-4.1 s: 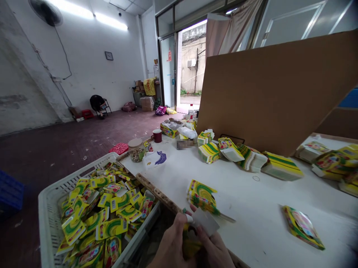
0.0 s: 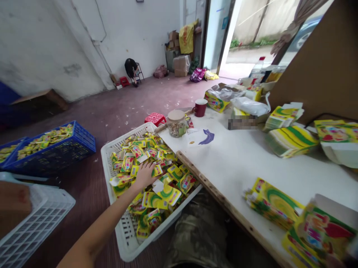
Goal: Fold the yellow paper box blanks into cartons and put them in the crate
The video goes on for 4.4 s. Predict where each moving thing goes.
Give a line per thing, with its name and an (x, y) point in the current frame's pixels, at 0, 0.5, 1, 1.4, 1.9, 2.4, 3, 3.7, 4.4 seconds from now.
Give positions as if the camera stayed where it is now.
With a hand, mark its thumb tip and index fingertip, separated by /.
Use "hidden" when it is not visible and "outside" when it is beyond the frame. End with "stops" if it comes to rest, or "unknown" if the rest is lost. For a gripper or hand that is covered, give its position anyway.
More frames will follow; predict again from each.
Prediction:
yellow paper carton: (166, 193) (166, 193) (186, 202) (183, 200) stops
yellow paper carton: hidden hidden hidden (255, 240) (265, 246) outside (255, 255) (261, 259) (253, 240)
left hand: (159, 175)/(156, 164) (151, 188)/(145, 171) (188, 201)/(176, 174) (284, 248)/(259, 224) (267, 253)/(243, 206) outside/(266, 242) outside/(256, 236) outside/(258, 237) (256, 257)/(229, 207)

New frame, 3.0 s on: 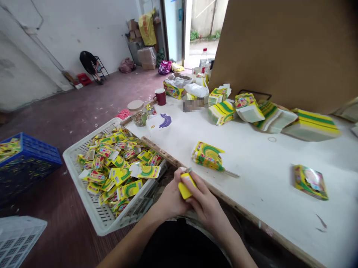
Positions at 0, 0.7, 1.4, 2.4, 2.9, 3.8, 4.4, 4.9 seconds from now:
yellow paper carton: (186, 185) (190, 185) (186, 177) hidden hidden hidden hidden hidden
yellow paper carton: (209, 155) (209, 155) (209, 155) (209, 154) (213, 152) (182, 173) (191, 182) (195, 187)
left hand: (194, 200)/(189, 174) (189, 195)/(188, 173) (187, 185)/(173, 163) (137, 158)/(124, 150) (146, 156)/(133, 149) (171, 167)/(182, 163) (195, 199)/(192, 170) (195, 199)/(195, 179)
right hand: (191, 195)/(187, 176) (194, 194)/(187, 188) (198, 185)/(192, 174) (220, 162)/(221, 159) (222, 160)/(224, 159) (187, 186)/(189, 178) (199, 189)/(193, 178) (195, 183)/(192, 166)

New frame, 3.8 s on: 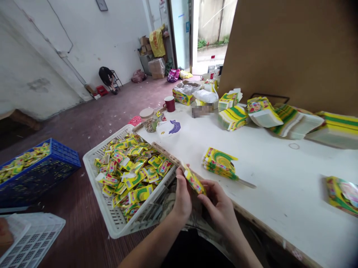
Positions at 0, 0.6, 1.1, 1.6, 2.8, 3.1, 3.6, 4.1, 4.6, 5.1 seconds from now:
yellow paper carton: (193, 180) (202, 189) (207, 195) (198, 191) (198, 184) (195, 186) (197, 184) (198, 184) (150, 151) (140, 159)
left hand: (182, 173)/(192, 169) (207, 208)/(203, 177) (207, 208)/(206, 186) (197, 203)/(196, 182) (193, 186)/(183, 172) (187, 177)/(180, 170) (188, 177)/(181, 172) (189, 179)/(181, 174) (145, 154)/(136, 154) (179, 175)/(174, 163)
right hand: (199, 193)/(200, 185) (211, 197)/(204, 186) (207, 191)/(203, 173) (207, 198)/(198, 187) (206, 195)/(205, 184) (201, 200)/(200, 189) (214, 185)/(215, 166) (213, 181)/(211, 167) (230, 171)/(232, 164) (225, 176)/(229, 171)

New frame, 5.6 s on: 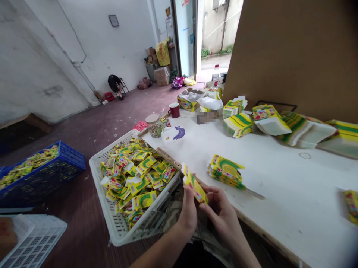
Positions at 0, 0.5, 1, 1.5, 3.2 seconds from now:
yellow paper carton: (194, 185) (201, 193) (212, 206) (206, 200) hidden
left hand: (187, 183)/(197, 179) (185, 180)/(185, 163) (220, 223)/(208, 185) (215, 215)/(207, 186) unknown
right hand: (203, 201)/(205, 190) (221, 200)/(213, 194) (227, 198)/(216, 189) (212, 205)/(200, 190) (219, 199)/(215, 190)

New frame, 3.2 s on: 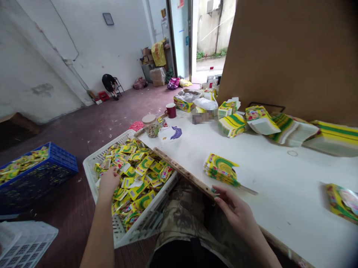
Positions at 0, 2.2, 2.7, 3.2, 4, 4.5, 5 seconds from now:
yellow paper carton: (222, 168) hidden (200, 199) (153, 190) stops
yellow paper carton: hidden (221, 166) (221, 166) (220, 167) (195, 178) (201, 180) (198, 179)

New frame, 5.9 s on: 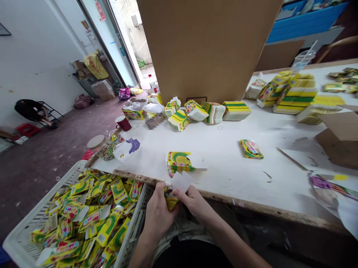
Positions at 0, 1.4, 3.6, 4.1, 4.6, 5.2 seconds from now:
yellow paper carton: (174, 194) (167, 188) hidden hidden hidden hidden
yellow paper carton: (180, 161) (180, 161) hidden (168, 195) (182, 189) (174, 194)
left hand: (175, 200)/(168, 185) (167, 194)/(154, 180) unknown
right hand: (172, 188)/(166, 177) (175, 193)/(177, 168) unknown

